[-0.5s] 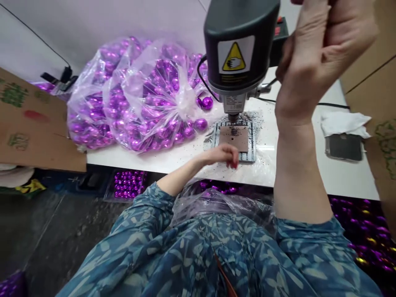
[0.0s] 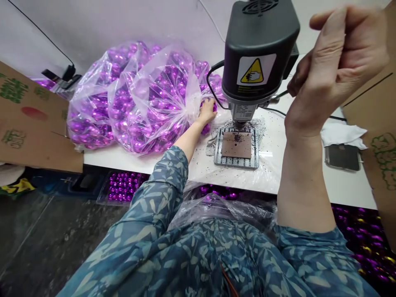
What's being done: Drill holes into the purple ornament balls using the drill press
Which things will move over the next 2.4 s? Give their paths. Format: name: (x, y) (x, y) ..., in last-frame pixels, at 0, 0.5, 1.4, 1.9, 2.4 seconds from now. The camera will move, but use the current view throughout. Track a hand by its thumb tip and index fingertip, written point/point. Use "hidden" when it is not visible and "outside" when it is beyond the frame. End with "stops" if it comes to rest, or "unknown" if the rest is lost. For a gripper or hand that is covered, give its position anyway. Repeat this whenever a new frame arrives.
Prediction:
drill press feed lever: (283, 94) (283, 95) (282, 95) (279, 100) (277, 105)
purple ornament ball: (212, 106) (225, 141) (237, 142) stops
left hand: (217, 112)/(219, 100) (225, 144)/(225, 133) (238, 149)/(234, 134) stops
right hand: (341, 4)/(299, 26) (339, 13)/(301, 25) (334, 14)/(297, 45) unknown

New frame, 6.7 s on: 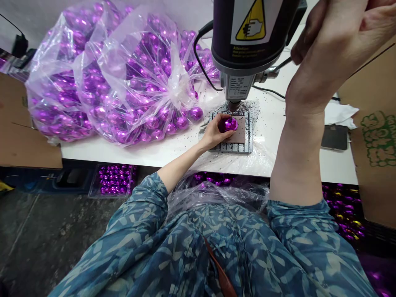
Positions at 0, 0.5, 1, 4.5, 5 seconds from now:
drill press feed lever: hidden hidden (278, 76) hidden (284, 64)
left hand: (235, 132)/(230, 118) (235, 133)/(231, 118) (236, 133)/(230, 119) (230, 123)/(224, 115) (234, 134)/(230, 118)

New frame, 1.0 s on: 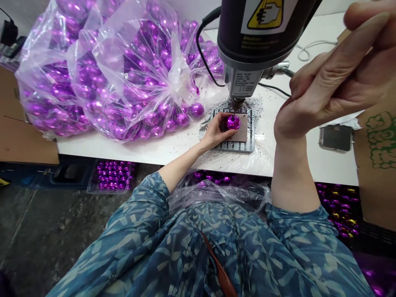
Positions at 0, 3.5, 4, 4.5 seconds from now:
drill press feed lever: (288, 73) hidden (296, 60) (288, 72)
left hand: (237, 131)/(232, 117) (232, 121)/(225, 112) (235, 132)/(231, 116) (235, 132)/(231, 116)

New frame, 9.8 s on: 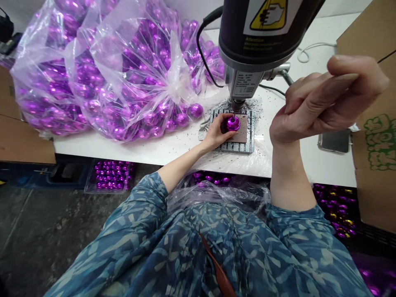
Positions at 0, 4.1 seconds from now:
drill press feed lever: (288, 78) (291, 71)
right hand: (353, 74)/(321, 73) (391, 14)/(324, 12)

